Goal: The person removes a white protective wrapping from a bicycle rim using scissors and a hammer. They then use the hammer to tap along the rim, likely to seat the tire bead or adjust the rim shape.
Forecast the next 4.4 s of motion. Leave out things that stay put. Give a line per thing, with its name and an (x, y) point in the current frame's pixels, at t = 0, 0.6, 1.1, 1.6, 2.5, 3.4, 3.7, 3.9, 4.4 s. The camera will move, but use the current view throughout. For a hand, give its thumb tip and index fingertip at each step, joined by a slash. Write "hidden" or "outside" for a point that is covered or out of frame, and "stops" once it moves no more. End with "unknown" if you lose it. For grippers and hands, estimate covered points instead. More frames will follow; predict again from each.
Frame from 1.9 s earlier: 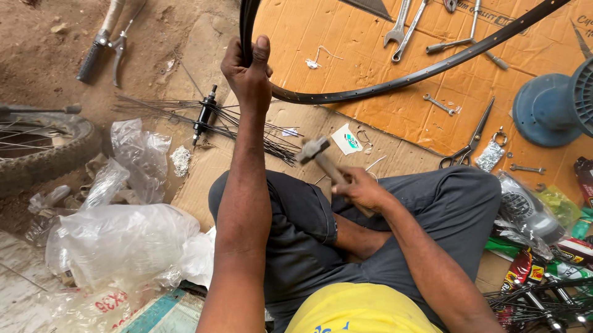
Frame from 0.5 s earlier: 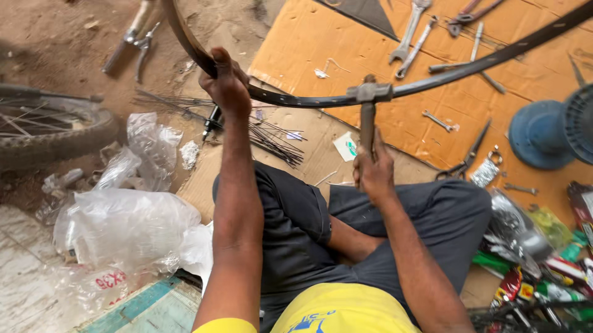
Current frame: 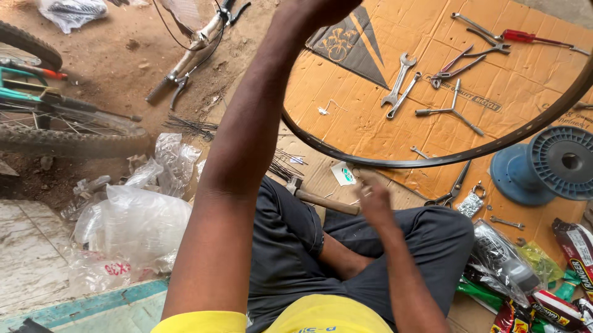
black bicycle rim: (403, 128) (423, 156) (424, 157) (419, 143) (383, 121) (375, 112) (378, 114) (380, 115) (392, 118)
right hand: (359, 185)/(364, 170) (587, 3)/outside outside outside outside (491, 1)/outside (487, 6)/(494, 3) (480, 9)/(485, 17) (448, 26)/(448, 9)

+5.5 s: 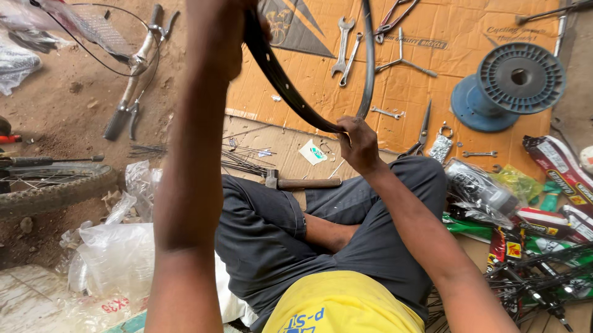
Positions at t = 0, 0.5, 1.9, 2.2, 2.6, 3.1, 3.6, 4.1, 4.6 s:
black bicycle rim: (315, 120) (308, 100) (321, 98) (317, 97) (320, 95) (318, 98) (312, 100) (313, 104) (301, 108)
left hand: outside (223, 69)/(223, 65) (206, 79)/(210, 74) (216, 74)/(216, 65) (218, 78)/(218, 71) (220, 77)/(221, 72) (219, 83)/(218, 74) (230, 82)/(230, 74) (225, 84)/(224, 75)
right hand: (338, 129)/(340, 120) (326, 148)/(316, 135) (328, 157)/(325, 149) (324, 189)/(323, 176) (323, 185)/(316, 175) (319, 191)/(314, 177) (323, 189)/(317, 176) (327, 184)/(321, 177) (323, 186)/(316, 178)

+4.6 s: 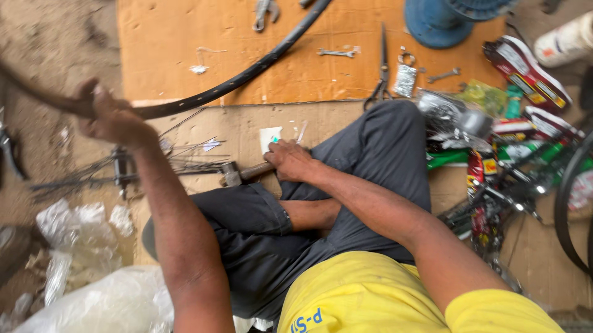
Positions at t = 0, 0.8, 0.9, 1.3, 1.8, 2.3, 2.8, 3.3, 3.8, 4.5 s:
black bicycle rim: (222, 89) (243, 74) (245, 73) (251, 62) (242, 63) (242, 62) (244, 62) (244, 66) (237, 59) (241, 62)
hammer with wooden handle: (254, 171) (254, 168) (254, 167) (249, 164) (238, 72) (240, 75) (228, 87) (396, 31) (241, 90) (236, 60)
left hand: (101, 92)/(92, 80) (95, 88)/(89, 78) (96, 88)/(89, 79) (75, 82)/(74, 75) (61, 85)/(90, 87) (52, 88)/(79, 85) (58, 93)/(79, 87) (66, 96)/(90, 93) (77, 98)/(101, 101) (62, 99)/(89, 99)
right hand: (280, 166)/(270, 159) (272, 171)/(264, 153) (272, 170)/(264, 152) (264, 171)/(269, 161) (243, 113)/(246, 80) (241, 117)/(248, 83) (234, 123)/(236, 87) (322, 52)/(335, 19) (255, 118)/(254, 92) (249, 92)/(254, 60)

